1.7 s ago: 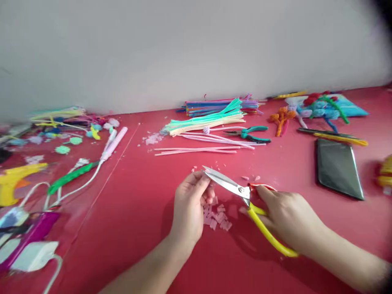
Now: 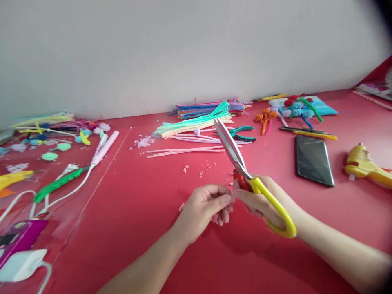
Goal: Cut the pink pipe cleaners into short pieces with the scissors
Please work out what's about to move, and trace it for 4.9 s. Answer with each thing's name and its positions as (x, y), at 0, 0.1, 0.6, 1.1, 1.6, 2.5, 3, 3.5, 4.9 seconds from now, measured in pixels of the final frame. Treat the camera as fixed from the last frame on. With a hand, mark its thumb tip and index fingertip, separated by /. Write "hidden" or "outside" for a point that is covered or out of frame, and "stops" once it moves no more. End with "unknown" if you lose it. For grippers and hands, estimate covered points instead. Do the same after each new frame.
scissors with yellow and red handles: (243, 171) (242, 174) (239, 177) (233, 186) (232, 188) (232, 188) (234, 178) (245, 175) (232, 188)
short pink pipe cleaner piece: (232, 194) (233, 195) (231, 195) (197, 169) (195, 170) (195, 168) (215, 178) (234, 197) (196, 169)
left hand: (232, 195)/(233, 205) (233, 196)/(234, 207) (230, 198)/(230, 202) (200, 174)/(202, 176) (198, 174)/(201, 177) (197, 175)/(201, 175) (214, 182)/(217, 184) (233, 198)/(233, 210) (199, 175)/(201, 176)
right hand: (239, 194)/(243, 201) (240, 196)/(245, 202) (238, 195)/(244, 199) (238, 200)/(248, 195) (236, 202)/(247, 199) (236, 204)/(249, 200) (235, 193)/(245, 194) (241, 198)/(243, 200) (236, 203)/(249, 200)

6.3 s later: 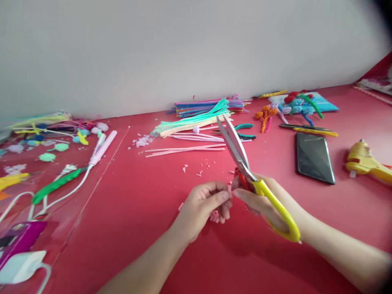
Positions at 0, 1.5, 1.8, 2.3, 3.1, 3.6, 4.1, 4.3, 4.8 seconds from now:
scissors with yellow and red handles: (246, 171) (232, 187) (232, 187) (233, 186) (246, 167) (254, 160) (248, 162) (241, 170) (238, 174)
short pink pipe cleaner piece: (230, 191) (195, 169) (195, 169) (194, 169) (233, 195) (230, 190) hidden hidden hidden
left hand: (228, 191)/(231, 200) (197, 176)/(199, 177) (198, 175)/(200, 175) (196, 175)/(199, 175) (231, 196)/(236, 208) (228, 192)/(229, 201) (217, 184)/(218, 192) (210, 188)/(210, 193) (209, 203)/(212, 206)
right hand: (238, 192)/(239, 196) (236, 202)/(248, 197) (236, 202)/(250, 199) (238, 200)/(249, 196) (238, 192)/(239, 200) (243, 182)/(250, 192) (248, 186)/(252, 191) (252, 181)/(255, 187) (246, 186)/(250, 188)

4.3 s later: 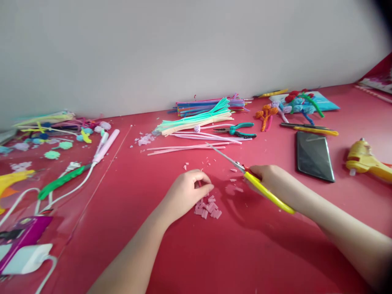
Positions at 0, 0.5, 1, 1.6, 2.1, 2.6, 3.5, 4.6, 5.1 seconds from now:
scissors with yellow and red handles: (241, 168) (238, 172) (237, 173) (235, 165) (235, 165) (223, 175) (232, 164) (237, 182) (239, 183)
short pink pipe cleaner piece: hidden hidden hidden (184, 206) (183, 198) (198, 193) (226, 184) (201, 165) (200, 164)
left hand: (210, 185)/(210, 190) (209, 199)/(212, 202) (213, 200)/(218, 200) (181, 202)/(184, 202) (179, 201)/(181, 203) (225, 195)/(226, 193) (228, 187)/(225, 192) (203, 170)/(204, 170) (202, 169)/(204, 167)
right hand: (252, 179)/(254, 184) (246, 183)/(250, 185) (246, 183)/(250, 186) (242, 178)/(245, 176) (242, 176)/(245, 177) (230, 191)/(237, 195) (231, 183)/(235, 187) (242, 197)/(251, 190) (243, 198)/(254, 192)

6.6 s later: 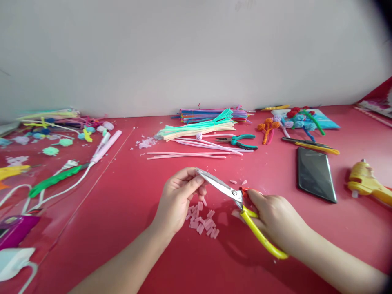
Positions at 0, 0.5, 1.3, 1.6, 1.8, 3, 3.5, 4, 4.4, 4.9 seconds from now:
scissors with yellow and red handles: (238, 197) (237, 187) (245, 185) (244, 185) (242, 186) (236, 196) (236, 196) (237, 183) (253, 183) (244, 189)
short pink pipe cleaner piece: (200, 173) (202, 173) (236, 209) (235, 208) (231, 198) (199, 173) (199, 172) (204, 174) (236, 206) (235, 208)
left hand: (202, 180)/(204, 179) (203, 179)/(205, 179) (236, 211)/(234, 224) (238, 215)/(236, 217) (227, 199)/(227, 202) (202, 179)/(204, 180) (202, 179)/(204, 179) (205, 181)/(208, 181) (235, 206)/(235, 221) (236, 213)/(233, 220)
right hand: (243, 212)/(256, 212) (242, 201)/(252, 196) (244, 209)/(249, 216) (243, 209)/(247, 214) (241, 205)/(249, 207) (239, 212)/(250, 209) (239, 212)/(250, 210) (242, 199)/(250, 191) (242, 205)/(242, 209) (242, 209)/(246, 214)

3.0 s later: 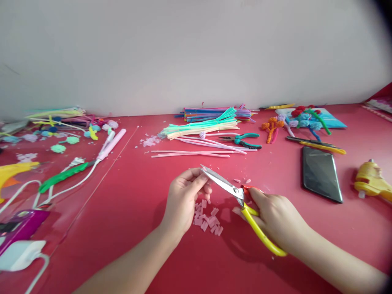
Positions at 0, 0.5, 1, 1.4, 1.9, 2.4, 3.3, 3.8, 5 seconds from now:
scissors with yellow and red handles: (239, 194) (240, 194) (241, 181) (258, 181) (249, 187) (244, 187) (241, 194) (241, 195) (260, 177)
short pink pipe cleaner piece: (204, 171) (204, 170) (209, 172) (241, 204) (239, 206) (215, 176) (206, 171) (206, 171) (237, 199)
left hand: (207, 177)/(209, 178) (207, 177)/(209, 177) (210, 179)/(213, 179) (240, 204)/(240, 219) (241, 211)/(238, 217) (215, 182)/(216, 182) (207, 177)/(209, 179) (207, 177)/(209, 179) (233, 196)/(237, 207)
right hand: (243, 210)/(254, 208) (243, 210)/(254, 209) (246, 197)/(254, 190) (247, 203)/(246, 207) (246, 207)/(251, 212) (246, 205)/(259, 201) (245, 210)/(258, 209) (245, 210)/(258, 210) (249, 198)/(245, 201)

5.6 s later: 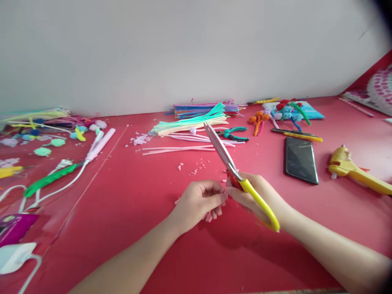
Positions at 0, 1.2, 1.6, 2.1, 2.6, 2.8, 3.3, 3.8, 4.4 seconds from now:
scissors with yellow and red handles: (235, 173) (228, 183) (229, 183) (228, 183) (229, 177) (230, 170) (232, 175) (238, 170) (241, 161)
short pink pipe cleaner piece: (225, 192) (192, 163) (192, 162) (192, 162) (196, 163) (198, 164) (225, 193) hidden hidden
left hand: (226, 193)/(225, 201) (193, 168)/(196, 167) (192, 168)/(195, 168) (193, 167)/(195, 167) (192, 167)/(195, 167) (196, 169)/(200, 169) (223, 196)/(224, 202) (198, 171)/(192, 182) (205, 159)/(198, 140)
right hand: (231, 190)/(236, 194) (231, 197)/(243, 195) (231, 197)/(241, 194) (231, 196)/(242, 195) (230, 190)/(242, 191) (234, 182)/(242, 180) (231, 192)/(235, 197) (247, 178)/(250, 183) (248, 170)/(251, 175)

